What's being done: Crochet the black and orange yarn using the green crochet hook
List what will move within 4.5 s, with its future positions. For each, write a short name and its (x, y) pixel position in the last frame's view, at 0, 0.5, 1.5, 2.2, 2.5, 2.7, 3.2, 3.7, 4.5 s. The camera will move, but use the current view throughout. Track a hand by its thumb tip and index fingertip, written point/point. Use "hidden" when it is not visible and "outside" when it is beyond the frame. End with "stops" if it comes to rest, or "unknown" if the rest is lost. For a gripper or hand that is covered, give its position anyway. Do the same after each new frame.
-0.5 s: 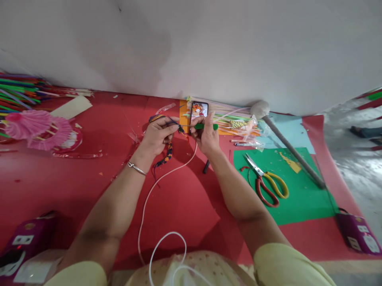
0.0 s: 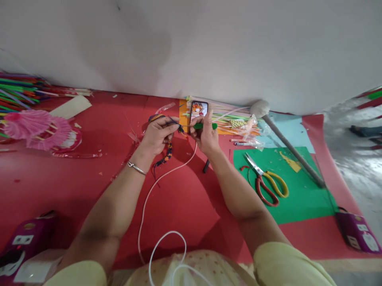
green crochet hook: (201, 126) (195, 134) (194, 131) (191, 128) (189, 128) (190, 127) (195, 123) stops
left hand: (180, 128)/(178, 121) (179, 127)/(175, 111) (180, 127)/(175, 110) (178, 127)/(175, 112) (178, 134)/(179, 119) (179, 136)/(180, 121) stops
right hand: (210, 110)/(192, 125) (184, 125)/(183, 130) (185, 123)/(184, 133) (186, 124)/(182, 124) (188, 120)/(183, 128) (190, 118)/(186, 127) (197, 112)/(192, 124) stops

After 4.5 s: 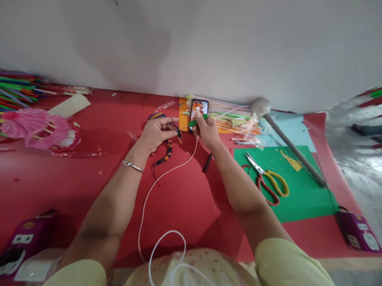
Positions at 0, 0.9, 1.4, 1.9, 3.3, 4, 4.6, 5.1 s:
green crochet hook: (196, 122) (191, 124) (190, 126) (183, 131) (184, 135) (189, 127) (192, 134) (193, 128)
left hand: (180, 134)/(180, 121) (178, 124)/(172, 107) (178, 123)/(170, 105) (173, 118)/(168, 109) (178, 123)/(172, 113) (177, 121)/(169, 110) (179, 124)/(172, 108) (167, 110)/(170, 109)
right hand: (196, 110)/(194, 122) (185, 120)/(181, 117) (183, 125)/(178, 120) (176, 132)/(171, 121) (210, 117)/(204, 112) (179, 124)/(178, 125) (180, 126)/(179, 135) (186, 121)/(179, 132)

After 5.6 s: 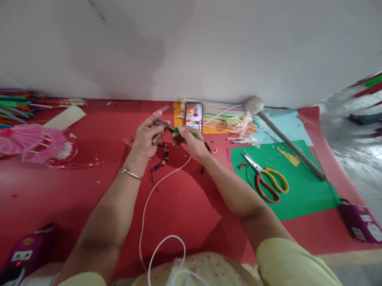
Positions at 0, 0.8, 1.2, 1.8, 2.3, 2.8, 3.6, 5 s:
green crochet hook: (186, 132) (183, 133) (182, 135) (183, 133) (178, 130) (179, 132) (184, 135) (187, 129)
left hand: (166, 129)/(164, 114) (166, 125)/(156, 109) (162, 123)/(153, 110) (154, 116)/(156, 111) (165, 124)/(158, 109) (166, 127)/(161, 111) (171, 130)/(166, 113) (171, 131)/(160, 107)
right hand: (179, 126)/(174, 138) (180, 127)/(180, 136) (178, 128)/(178, 137) (182, 124)/(182, 135) (176, 136)/(172, 127) (200, 121)/(193, 113) (172, 136)/(179, 131) (183, 121)/(181, 133)

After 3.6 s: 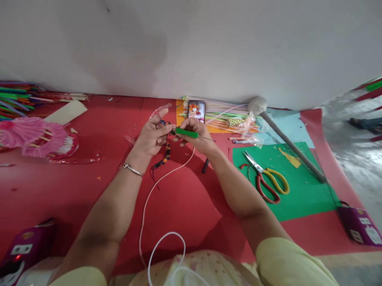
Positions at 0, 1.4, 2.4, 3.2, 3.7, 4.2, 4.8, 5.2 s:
green crochet hook: (187, 133) (189, 127) (195, 127) (189, 134) (188, 133) (182, 138) (188, 135) (182, 138)
left hand: (174, 128)/(169, 110) (174, 129)/(163, 104) (175, 126)/(161, 103) (171, 123)/(158, 106) (170, 123)/(157, 105) (168, 124)/(151, 103) (170, 125)/(160, 106) (168, 127)/(166, 110)
right hand: (176, 134)/(182, 129) (186, 119)/(184, 131) (189, 121)/(186, 131) (180, 129)/(176, 133) (179, 130)/(173, 131) (174, 134)/(171, 131) (178, 134)/(173, 130) (173, 140)/(168, 129)

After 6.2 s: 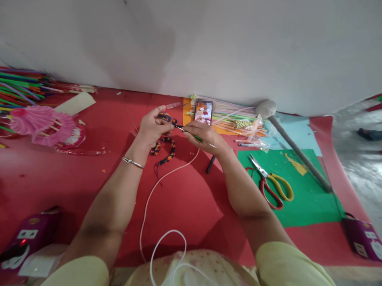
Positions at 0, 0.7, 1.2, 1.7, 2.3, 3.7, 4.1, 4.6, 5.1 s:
green crochet hook: (194, 136) (195, 129) (196, 129) (196, 129) (196, 129) (197, 130) (197, 130) (198, 133) (203, 134)
left hand: (175, 127)/(168, 107) (181, 127)/(177, 107) (180, 123)/(170, 102) (179, 122)/(172, 104) (174, 123)/(173, 109) unknown
right hand: (186, 135)/(179, 133) (190, 122)/(181, 132) (190, 120)/(182, 128) unknown

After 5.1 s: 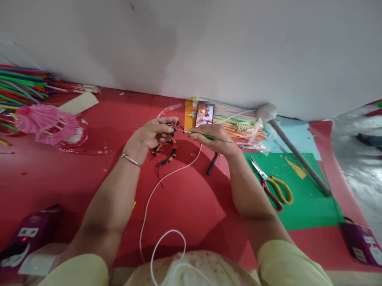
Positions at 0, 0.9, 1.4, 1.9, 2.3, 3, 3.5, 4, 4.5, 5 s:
green crochet hook: (205, 136) (197, 136) (197, 134) (199, 132) (203, 131) (203, 130) (205, 127) (206, 127) (208, 126) (209, 127)
left hand: (174, 132)/(177, 120) (181, 130)/(181, 123) (184, 131)/(183, 124) (184, 129)/(182, 125) (184, 129)/(183, 125) (186, 129)/(185, 125) (185, 127)/(184, 124) (186, 130)/(186, 126) (185, 126)/(185, 125) (186, 126)/(185, 126)
right hand: (193, 137)/(187, 134) (186, 132)/(181, 131) (187, 132)/(184, 134) (187, 129)/(187, 135) (185, 130)/(186, 132) (187, 132)/(188, 133) (185, 130)/(187, 130) (188, 130)/(189, 132) (188, 129)/(192, 129) (188, 128)/(197, 126)

